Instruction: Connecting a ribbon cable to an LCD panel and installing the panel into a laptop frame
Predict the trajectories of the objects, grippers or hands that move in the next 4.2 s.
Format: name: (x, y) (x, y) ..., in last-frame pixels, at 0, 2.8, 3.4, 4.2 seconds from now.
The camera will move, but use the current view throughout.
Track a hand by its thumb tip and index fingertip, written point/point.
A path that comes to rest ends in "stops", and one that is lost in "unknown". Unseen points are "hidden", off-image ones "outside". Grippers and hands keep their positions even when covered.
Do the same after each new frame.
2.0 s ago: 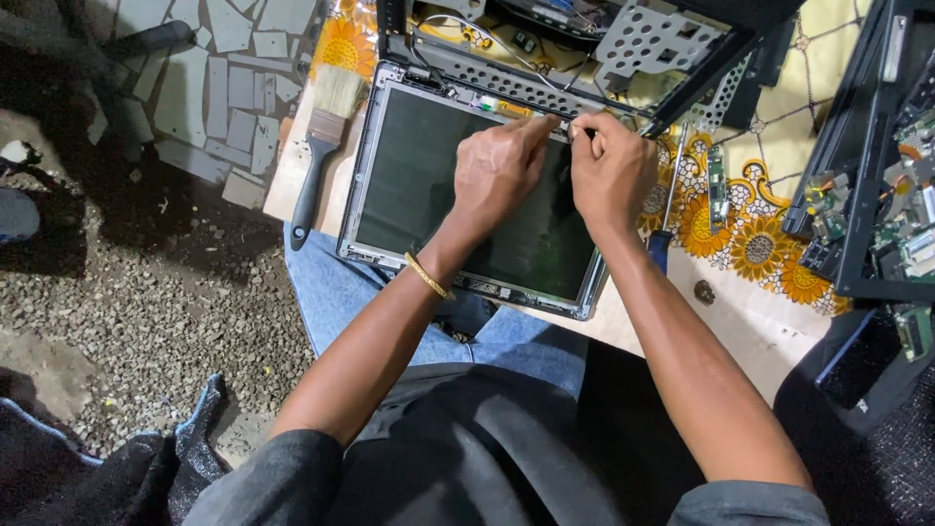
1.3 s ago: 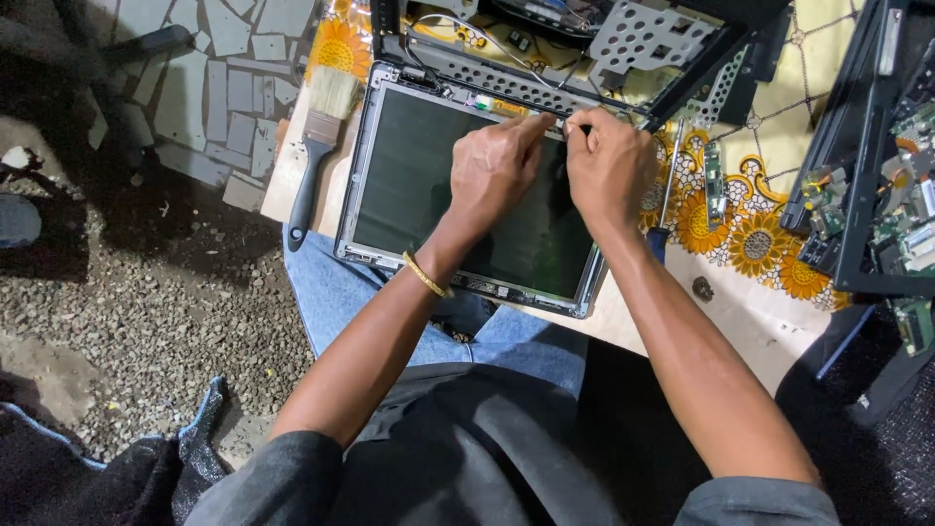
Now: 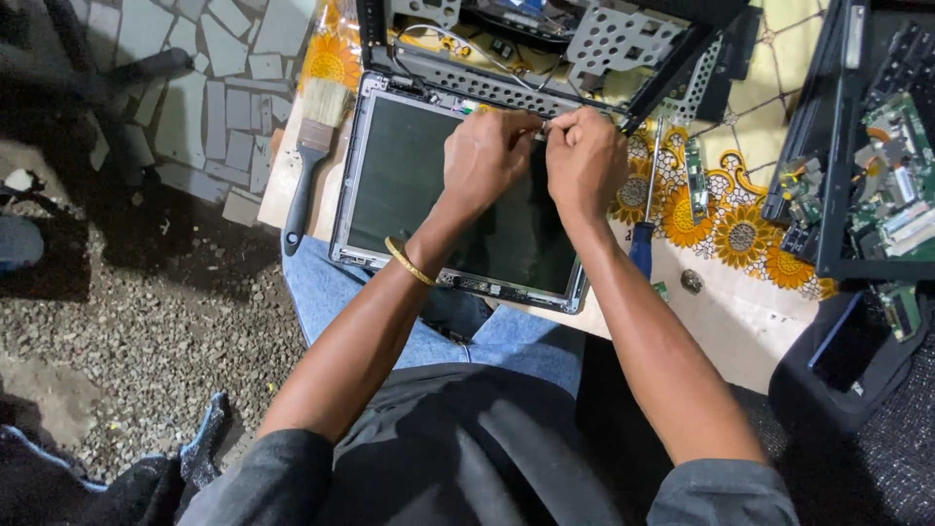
thin display ribbon cable with connector: (545, 127) (595, 126) stops
left hand: (526, 138)/(538, 127) (451, 373)/(458, 374) (533, 127)/(513, 39) (554, 88)/(497, 74)
right hand: (561, 130)/(557, 127) outside (564, 391)/(543, 402) (509, 361)/(497, 364)

